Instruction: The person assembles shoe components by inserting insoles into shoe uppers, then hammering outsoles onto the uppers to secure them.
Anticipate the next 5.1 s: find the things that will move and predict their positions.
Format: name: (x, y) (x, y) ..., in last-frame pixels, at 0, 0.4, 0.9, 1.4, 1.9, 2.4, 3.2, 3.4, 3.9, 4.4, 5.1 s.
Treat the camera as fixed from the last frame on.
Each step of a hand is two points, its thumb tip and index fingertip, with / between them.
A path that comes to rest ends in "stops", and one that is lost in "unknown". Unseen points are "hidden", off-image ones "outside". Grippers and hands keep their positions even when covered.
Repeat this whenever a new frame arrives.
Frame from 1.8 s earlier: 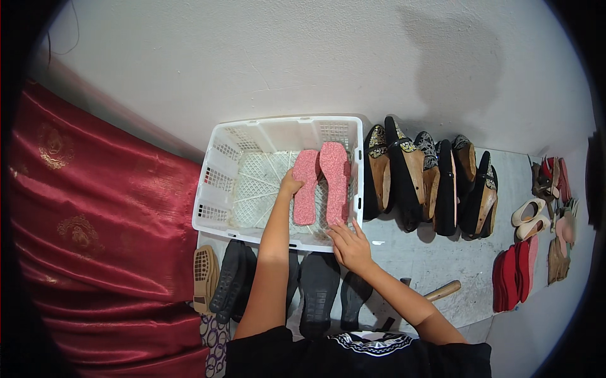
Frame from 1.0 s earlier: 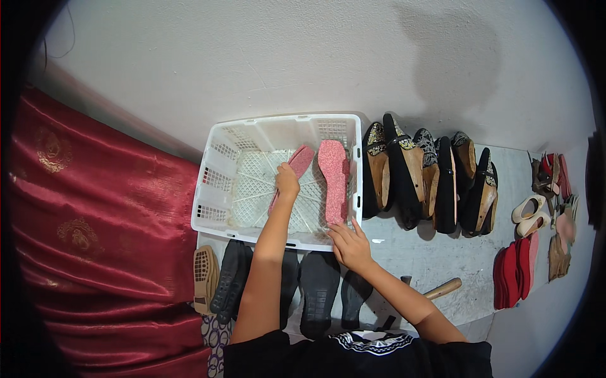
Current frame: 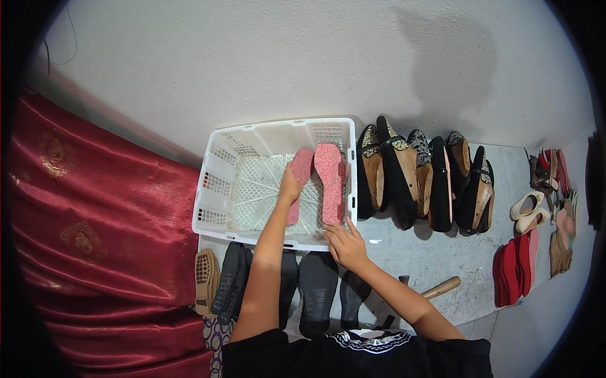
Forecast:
pink-topped heeled sole: (298, 178) (306, 189) (304, 188) (306, 185) (307, 181) (309, 181) (300, 186) stops
left hand: (299, 180)/(293, 161) (305, 182)/(296, 171) (305, 180)/(290, 170) (307, 180)/(290, 168) (317, 184)/(294, 160) (316, 182)/(296, 160) (312, 213)/(290, 186) (310, 214)/(293, 188) (312, 214)/(293, 186) (373, 251)/(367, 223) (477, 308)/(498, 287)
right hand: (332, 243)/(329, 234) (335, 242)/(330, 234) (335, 242)/(329, 235) (335, 243)/(331, 234) (336, 243)/(332, 234) (335, 245)/(331, 236) (334, 243)/(329, 235) (333, 244)/(329, 236) (333, 244)/(329, 235) (399, 272)/(402, 259) (497, 301)/(505, 295)

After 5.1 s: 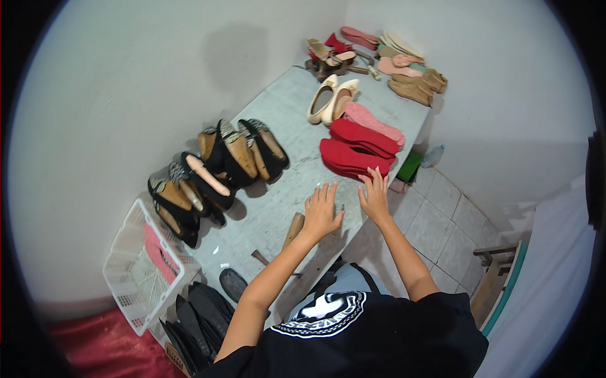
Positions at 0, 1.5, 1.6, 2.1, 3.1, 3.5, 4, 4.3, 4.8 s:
pink patterned insole: (373, 122) (386, 119) (383, 116) (292, 193) (259, 274) (260, 274) (263, 276) (260, 265) (259, 280)
black heeled outsole: (236, 287) (236, 287) (236, 287) (236, 287) (236, 287) (239, 291) (241, 292) (240, 291) (234, 308)
left hand: (340, 214)/(333, 184) (379, 194)/(370, 159) (377, 192)/(365, 159) (282, 222)/(280, 210) (268, 299)/(244, 303) (266, 301)/(242, 303) (266, 296)/(248, 294) (260, 300)/(251, 291) (223, 324)/(231, 291)
right hand: (359, 188)/(361, 177) (396, 136)/(403, 123) (397, 137)/(402, 126) (303, 242)/(300, 220) (282, 307)/(272, 284) (285, 304)/(275, 282) (293, 304)/(280, 284) (294, 299)/(278, 278) (303, 309)/(282, 285)

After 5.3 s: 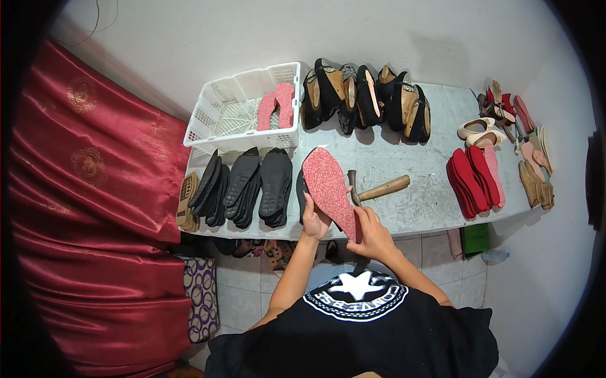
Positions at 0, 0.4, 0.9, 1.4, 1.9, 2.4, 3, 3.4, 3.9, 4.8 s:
pink patterned insole: (330, 192) (327, 191) (322, 190) (318, 193) (316, 195) (327, 200) hidden hidden hidden hidden
left hand: (303, 192)/(331, 176) (300, 193)/(329, 175) (295, 190)/(323, 172) (278, 188)/(305, 164) (287, 185)/(283, 159) (288, 172)/(298, 164) (299, 201)/(320, 153) (307, 207)/(315, 153) (309, 195)/(294, 155) (288, 190)/(307, 174)
right hand: (351, 244)/(356, 208) (349, 243)/(353, 206) (343, 236)/(351, 198) (346, 235)/(350, 203) (347, 238)/(350, 205) (350, 238)/(342, 223) (377, 231)/(339, 236) (379, 233)/(338, 240) (347, 249)/(356, 201) (350, 232)/(352, 207)

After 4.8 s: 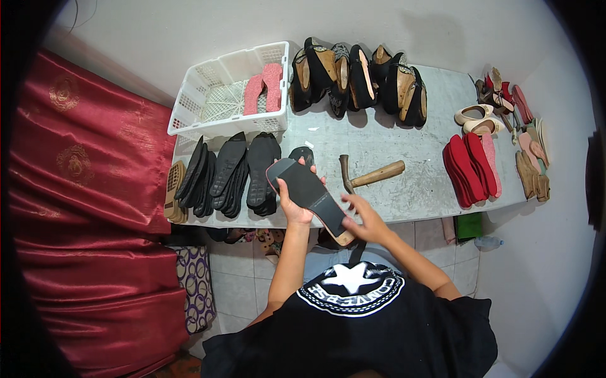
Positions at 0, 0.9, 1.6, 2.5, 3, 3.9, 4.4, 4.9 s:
black heeled outsole: (311, 197) (311, 207) (314, 199) (316, 201) (321, 199) (331, 198) (335, 203) (333, 203)
wooden-handled hammer: (369, 178) (370, 177) (379, 221) (365, 245) (361, 240) (355, 229) (347, 211) (348, 190)
left hand: (276, 179)/(297, 160) (266, 191)/(296, 165) (268, 186)/(299, 157) (273, 193)/(307, 161) (280, 190)/(316, 163) (293, 181)/(327, 161) stops
right hand: (343, 222)/(345, 196) (363, 178)/(361, 173) (363, 221)/(368, 202) (345, 246)/(348, 230) (344, 241)/(346, 224) (334, 227)/(336, 210) (325, 207)/(329, 191) (329, 190)/(334, 174)

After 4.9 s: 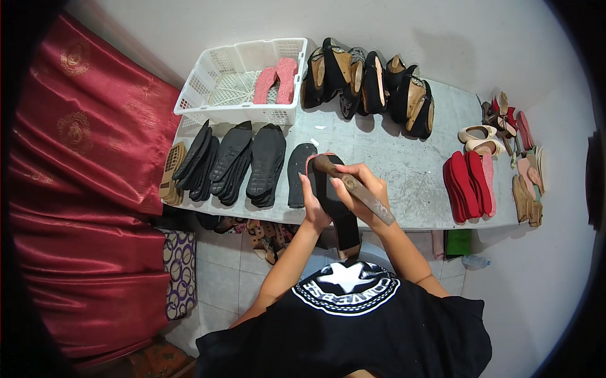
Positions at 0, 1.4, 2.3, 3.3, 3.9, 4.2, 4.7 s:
wooden-handled hammer: (355, 187) (379, 212) (382, 248) (382, 261) (374, 268) (372, 256) (365, 235)
left hand: (297, 177)/(329, 161) (313, 174)/(341, 168) (315, 172)/(342, 169) (310, 173)/(337, 167) (311, 171)/(338, 167) (306, 169)/(337, 166) (292, 172)/(335, 161)
right hand: (335, 186)/(342, 171) (363, 207)/(368, 197) (365, 245)/(370, 234) (368, 266)/(373, 253) (356, 271)/(358, 257) (351, 259)/(355, 245) (344, 236)/(349, 222)

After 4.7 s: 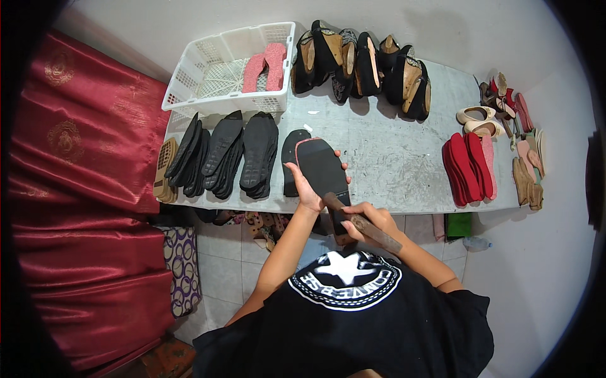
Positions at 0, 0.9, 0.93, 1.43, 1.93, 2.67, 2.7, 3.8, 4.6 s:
pink patterned insole: hidden hidden hidden hidden hidden hidden hidden (330, 173) (313, 181)
black heeled outsole: (326, 182) (326, 181) (327, 182) (328, 181) (328, 183) (332, 188) (331, 189) (342, 207) hidden
wooden-handled hammer: (364, 225) (372, 238) (370, 236) (362, 213) (349, 213) (345, 168) (344, 166) (393, 194) (366, 193)
left hand: (285, 161)/(329, 147) (289, 158)/(328, 146) (289, 158)/(328, 146) (290, 157)/(329, 146) (289, 159)/(329, 148) (291, 160)/(330, 149) (290, 161)/(328, 149) (311, 146)/(321, 143) (291, 171)/(284, 176)
right hand: (342, 227)/(346, 212) (354, 238)/(358, 225) (354, 238)/(358, 225) (346, 215)/(350, 201) (331, 211)/(335, 196) (324, 163)/(333, 152) (326, 166)/(335, 155) (382, 188)/(380, 182) (347, 186)/(350, 186)

